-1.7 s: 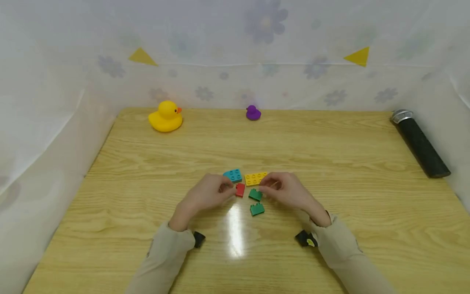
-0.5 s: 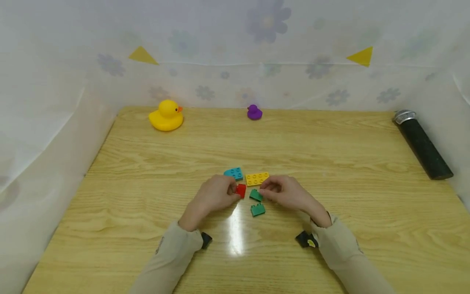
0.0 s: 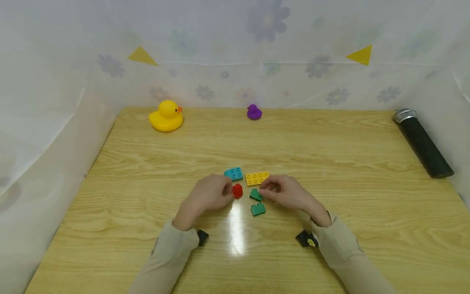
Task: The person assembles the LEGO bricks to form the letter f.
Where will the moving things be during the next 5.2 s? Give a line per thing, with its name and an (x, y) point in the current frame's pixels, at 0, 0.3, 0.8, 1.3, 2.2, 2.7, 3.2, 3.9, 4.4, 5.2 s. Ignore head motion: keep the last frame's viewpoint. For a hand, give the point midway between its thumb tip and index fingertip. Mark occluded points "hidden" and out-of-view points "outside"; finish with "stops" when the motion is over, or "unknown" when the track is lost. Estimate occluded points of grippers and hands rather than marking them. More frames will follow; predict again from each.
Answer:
small red LEGO brick: (237, 191) (240, 191) (238, 188) (234, 193) (230, 197) stops

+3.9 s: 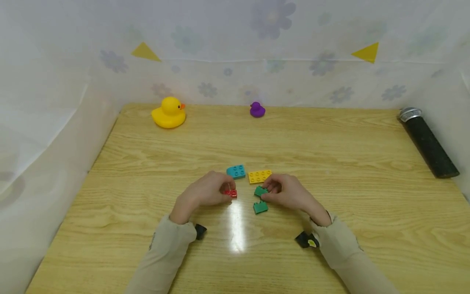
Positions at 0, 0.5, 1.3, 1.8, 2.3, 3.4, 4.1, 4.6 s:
small red LEGO brick: (231, 194) (231, 194) (232, 194) (234, 186) (232, 181) (234, 181) (239, 185) (241, 186)
small green LEGO brick: (261, 192) (263, 192) (263, 192) (258, 186) (254, 176) (256, 176) (252, 177) (250, 180)
left hand: (235, 196) (235, 196) (235, 197) (238, 188) (236, 182) (238, 182) (243, 182) (244, 181)
right hand: (265, 194) (266, 193) (265, 195) (260, 189) (256, 178) (258, 179) (254, 180) (252, 183)

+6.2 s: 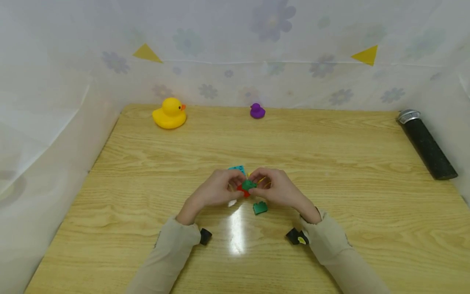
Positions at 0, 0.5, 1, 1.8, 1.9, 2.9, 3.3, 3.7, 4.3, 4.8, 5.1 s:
right hand: (251, 188) (251, 190) (252, 192) (253, 195) (253, 195) (254, 198) (259, 188) (265, 174) (264, 178) stops

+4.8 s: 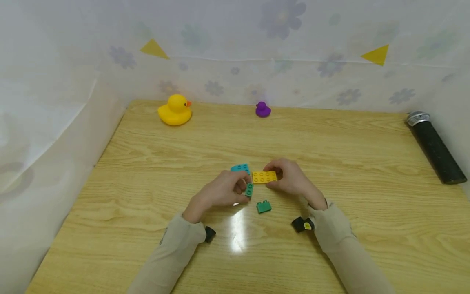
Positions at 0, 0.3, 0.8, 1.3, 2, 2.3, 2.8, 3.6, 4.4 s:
long yellow LEGO brick: (264, 176) (265, 174) (263, 171) (261, 175) (258, 182) stops
right hand: (268, 178) (267, 177) (266, 174) (264, 178) (259, 185) stops

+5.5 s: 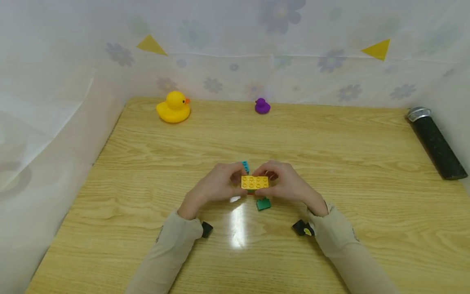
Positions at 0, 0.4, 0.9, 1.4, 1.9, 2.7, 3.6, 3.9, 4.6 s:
right hand: (257, 186) (257, 187) (255, 184) (258, 181) (257, 181) (270, 187) (265, 202) (266, 203) (268, 198)

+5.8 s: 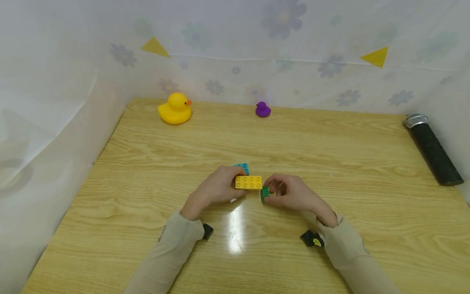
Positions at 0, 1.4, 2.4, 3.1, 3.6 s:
small green LEGO brick: (265, 194) (250, 178) (245, 182) stops
right hand: (268, 195) (252, 179) (248, 184) stops

